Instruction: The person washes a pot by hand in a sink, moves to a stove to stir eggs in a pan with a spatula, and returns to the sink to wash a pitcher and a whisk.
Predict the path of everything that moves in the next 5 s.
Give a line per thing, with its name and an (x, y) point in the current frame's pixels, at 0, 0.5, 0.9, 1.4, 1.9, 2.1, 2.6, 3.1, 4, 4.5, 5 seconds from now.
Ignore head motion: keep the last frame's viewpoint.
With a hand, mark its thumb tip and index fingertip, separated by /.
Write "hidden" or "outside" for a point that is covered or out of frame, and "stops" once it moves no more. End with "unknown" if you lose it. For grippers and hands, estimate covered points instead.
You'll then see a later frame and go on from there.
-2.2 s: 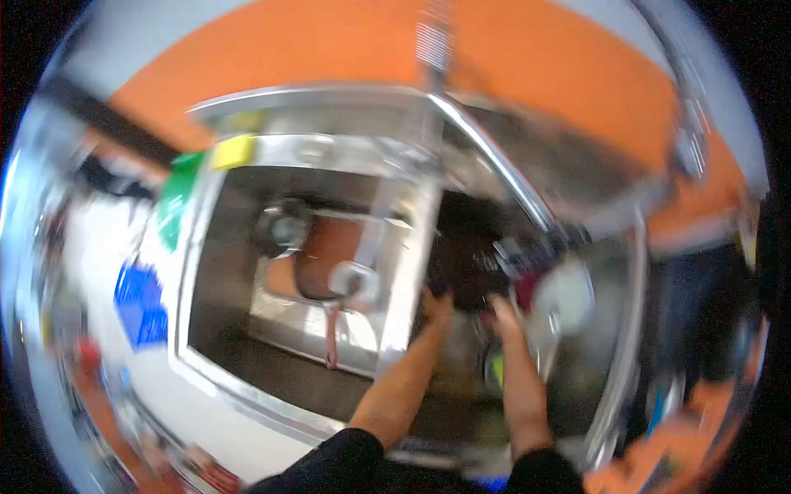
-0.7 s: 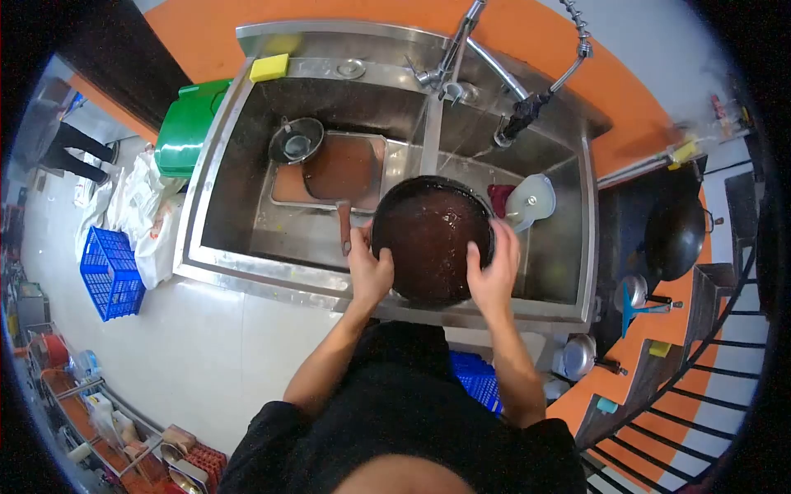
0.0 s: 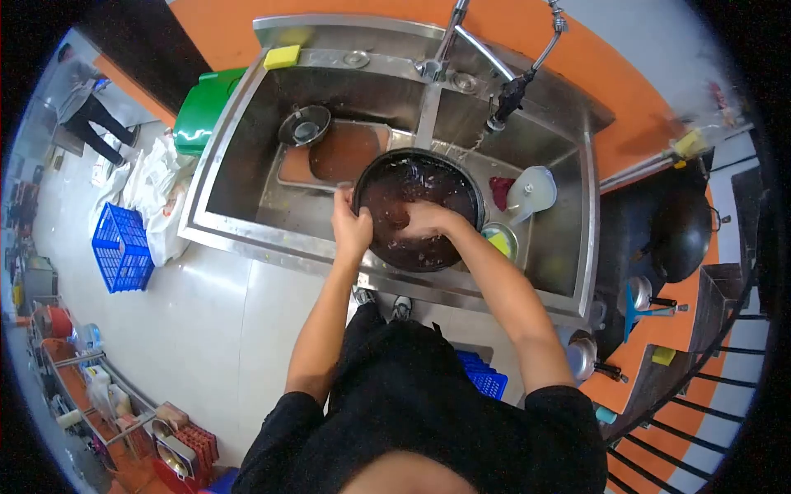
right hand: (395, 235)/(398, 211) (410, 202)/(419, 195) (380, 213)/(386, 197) (405, 242)/(410, 236) (407, 207)/(408, 201) (410, 213)/(422, 209) (392, 234)/(400, 221) (392, 200)/(401, 193) (393, 237)/(391, 222) (396, 219)/(388, 184) (430, 230)/(423, 207)

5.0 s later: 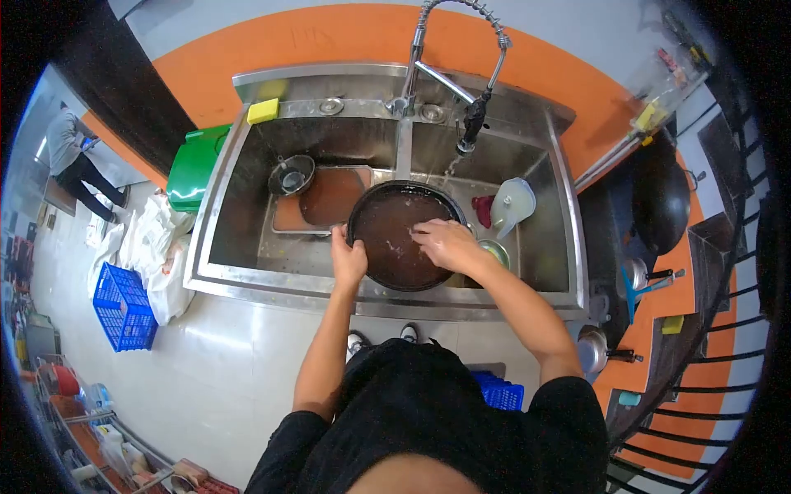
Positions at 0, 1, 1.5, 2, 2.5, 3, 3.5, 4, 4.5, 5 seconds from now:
black pot of red rice: (407, 235) (398, 236) (403, 236) (404, 236) (398, 232) (415, 240) (398, 233) (368, 221) stops
left hand: (357, 238)/(351, 225) (344, 195)/(359, 200) (340, 206)/(348, 206) (336, 213)/(347, 207) (334, 215)/(338, 211) (333, 212)/(341, 210) (340, 215)/(349, 214) (328, 226)/(329, 222) (336, 246)/(325, 226) (336, 249)/(321, 229)
right hand: (427, 256)/(416, 236) (432, 266)/(421, 253) (419, 257)/(414, 247) (411, 252)/(408, 244) (406, 247)/(403, 241) unknown

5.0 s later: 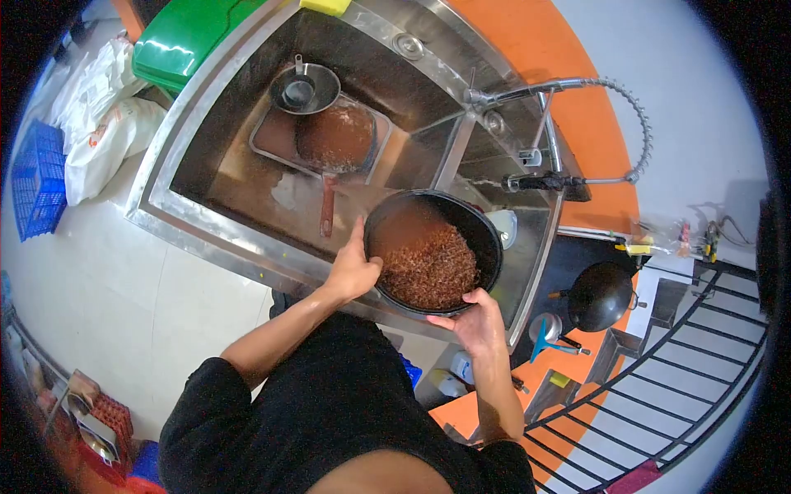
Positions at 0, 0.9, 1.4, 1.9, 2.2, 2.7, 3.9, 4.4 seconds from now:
right hand: (470, 292)/(454, 272) (471, 293)/(460, 272) (472, 291)/(462, 274) (473, 293)/(466, 274) (472, 294)/(470, 274) (472, 293)/(471, 278) (476, 289)/(477, 275) (477, 289)/(479, 277)

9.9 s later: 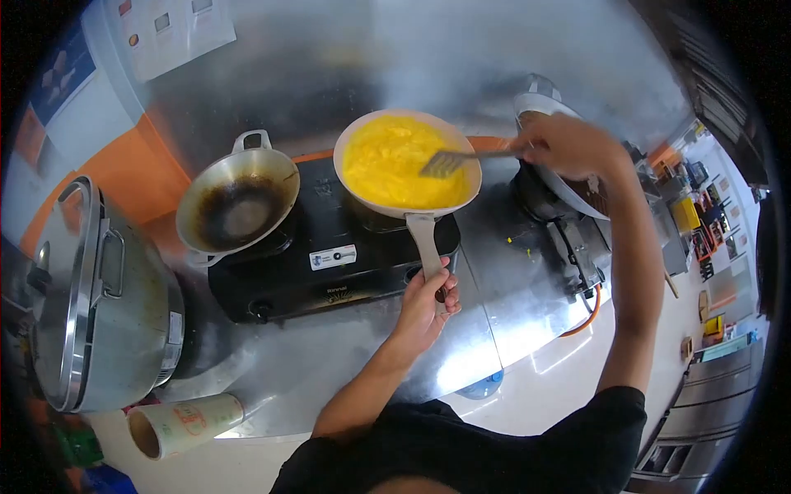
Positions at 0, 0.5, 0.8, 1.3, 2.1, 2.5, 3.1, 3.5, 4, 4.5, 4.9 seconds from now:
beige frying pan with eggs: (407, 164) (405, 162) (405, 161) (406, 158) (401, 159) (401, 156) (401, 162) (413, 156) (419, 154) (414, 152) (413, 153)
gray slotted spatula: (472, 156) (414, 163) (436, 134) (409, 179) (462, 174) (412, 151) (422, 188) (466, 142) (448, 125) (456, 175) (450, 131)
right hand: (530, 153)/(521, 148) (441, 186)/(441, 184) (475, 134)/(473, 128) (462, 186)/(454, 182) (523, 165)/(509, 154) (449, 171)/(438, 159) (428, 167)/(436, 166) (484, 156)/(483, 154) (498, 126)/(477, 118) (500, 192)/(500, 189) (487, 138)/(486, 136)

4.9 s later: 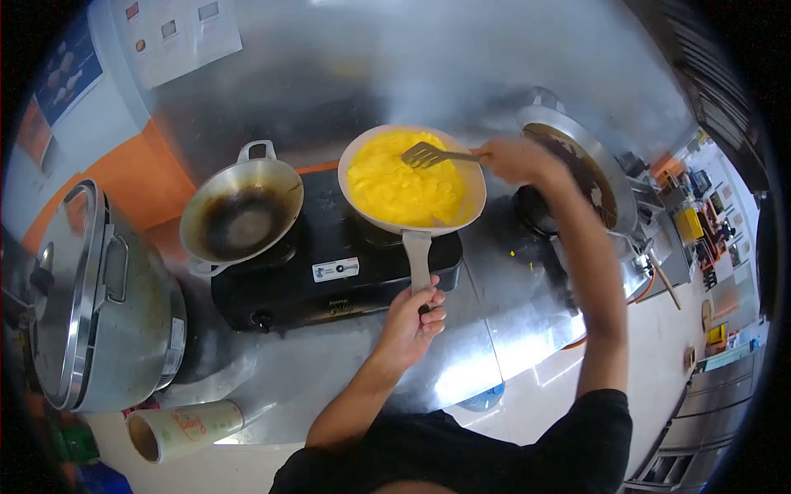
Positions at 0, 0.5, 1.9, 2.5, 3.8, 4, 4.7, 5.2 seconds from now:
beige frying pan with eggs: (412, 179) (406, 177) (406, 179) (405, 176) (407, 180) (400, 202) (417, 177) (413, 179)
gray slotted spatula: (449, 156) (414, 201) (436, 153) (427, 182) (425, 161) (405, 209) (428, 153) (486, 212)
right hand: (485, 162)/(483, 159) (443, 233)/(447, 232) (467, 163)/(471, 162) (452, 204)/(458, 205) (442, 136)/(445, 139) (381, 175)/(380, 176) (466, 165)/(451, 153) (527, 204)/(519, 199)

